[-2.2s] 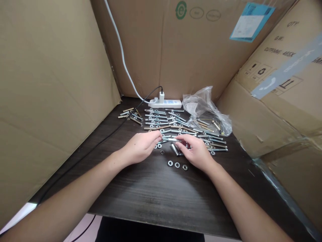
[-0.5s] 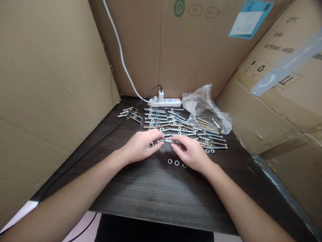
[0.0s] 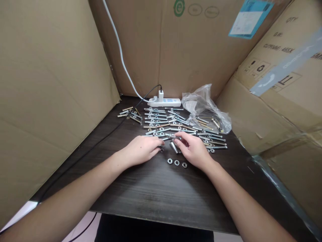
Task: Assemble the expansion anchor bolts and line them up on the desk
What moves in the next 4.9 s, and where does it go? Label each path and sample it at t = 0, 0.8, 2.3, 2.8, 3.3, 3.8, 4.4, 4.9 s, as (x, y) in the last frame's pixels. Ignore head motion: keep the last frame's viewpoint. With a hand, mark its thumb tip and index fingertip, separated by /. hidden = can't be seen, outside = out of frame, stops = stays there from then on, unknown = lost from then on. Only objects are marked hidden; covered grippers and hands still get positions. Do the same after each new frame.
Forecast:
silver anchor bolt with sleeve: (173, 137) (172, 140) (169, 138) (168, 138) (181, 141) (190, 137) stops
small split lock washer: (162, 150) (156, 134) (162, 137) (163, 137) hidden hidden hidden hidden
left hand: (160, 149)/(163, 148) (159, 135)/(157, 138) (160, 140)/(161, 138) (162, 141)/(164, 139) (154, 131)/(156, 131) (151, 134)/(155, 135) (154, 139)/(156, 140) (155, 137)/(157, 139)
right hand: (176, 142)/(173, 138) (174, 144)/(171, 142) (174, 143)/(171, 138) (174, 143)/(170, 138) (175, 143)/(174, 143) (181, 137)/(182, 135) stops

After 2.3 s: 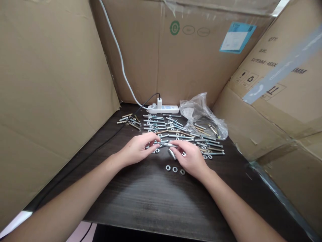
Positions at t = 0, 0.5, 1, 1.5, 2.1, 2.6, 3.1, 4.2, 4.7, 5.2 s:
silver anchor bolt with sleeve: (168, 145) (167, 144) (179, 148) (187, 143) (186, 144) (186, 145) (186, 144) (187, 143) (174, 154) (175, 152)
silver hex nut: (168, 168) (168, 168) (168, 168) (168, 168) (168, 168) (168, 168) (168, 168) (168, 167) (166, 150) (167, 149)
left hand: (159, 146)/(160, 145) (160, 147)/(163, 146) (153, 138)/(155, 137) (150, 141)/(154, 142) (153, 145)/(155, 147) (154, 144)/(156, 146) (153, 146)/(156, 149) (169, 171)/(168, 168) (165, 153)/(166, 152) (165, 154)/(166, 151)
right hand: (172, 149)/(169, 145) (172, 149)/(168, 145) (173, 150)/(172, 149) (179, 144)/(180, 142) (178, 144)/(179, 142) (178, 145)/(178, 143) (179, 145)/(179, 143) (181, 143)/(180, 142) (169, 156)/(168, 153) (170, 155)/(170, 152)

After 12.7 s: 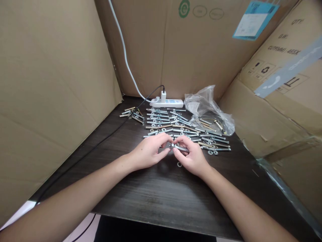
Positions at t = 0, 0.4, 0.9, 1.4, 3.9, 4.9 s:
silver anchor bolt with sleeve: (180, 148) (179, 149) (180, 148) (180, 149) hidden (241, 107)
silver hex nut: (173, 145) (172, 146) (173, 146) (173, 147) hidden (236, 106)
left hand: (170, 150)/(172, 147) (172, 148)/(169, 150) (171, 147)/(171, 149) (173, 150)/(172, 149) (165, 147)/(170, 139) (164, 146)/(169, 138)

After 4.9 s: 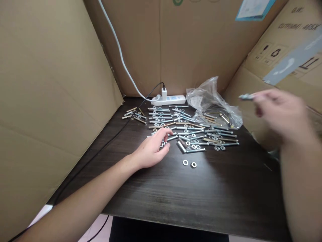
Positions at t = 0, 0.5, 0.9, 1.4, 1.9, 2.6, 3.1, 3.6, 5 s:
silver anchor bolt with sleeve: (249, 97) (221, 114) (219, 117) (220, 119) stops
silver threaded bolt: (196, 151) (196, 151) (196, 151) (196, 151) (194, 151) (194, 146) (185, 135) (179, 134) (181, 134)
silver expansion sleeve: (182, 147) (182, 147) (182, 147) (182, 147) (182, 147) (176, 150) (172, 136) (171, 136) (173, 134)
left hand: (168, 145)/(173, 136) (168, 144)/(172, 137) (168, 144)/(172, 140) (165, 142)/(169, 146) (164, 141)/(170, 140) (173, 149)/(175, 148) (166, 137)/(167, 135) stops
right hand: (246, 104)/(243, 104) (222, 114)/(221, 115) (220, 119)/(220, 119) (194, 134)/(191, 137) (201, 151)/(197, 151) (194, 149)/(193, 148) (191, 139)/(187, 137) (187, 136)/(183, 135) (189, 138)/(183, 133)

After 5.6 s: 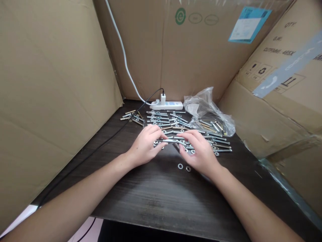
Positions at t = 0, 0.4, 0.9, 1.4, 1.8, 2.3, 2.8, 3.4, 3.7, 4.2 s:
silver threaded bolt: (177, 141) (177, 147) (174, 151) (172, 139) (171, 141) stops
silver expansion sleeve: (170, 141) (172, 146) (171, 151) (170, 139) stops
left hand: (166, 142)/(166, 141) (170, 148)/(170, 146) (172, 154)/(172, 153) (170, 148)/(172, 141) (168, 144)/(172, 136) (167, 142)/(170, 136) (165, 139)/(167, 133) (165, 139)/(167, 134) stops
right hand: (181, 145)/(177, 137) (185, 148)/(189, 133) (178, 154)/(182, 139) (192, 135)/(190, 135) (197, 149)/(196, 150) (189, 160)/(188, 158) (184, 164)/(183, 162) (181, 165)/(180, 164) (182, 163)/(179, 162) (185, 161)/(181, 163)

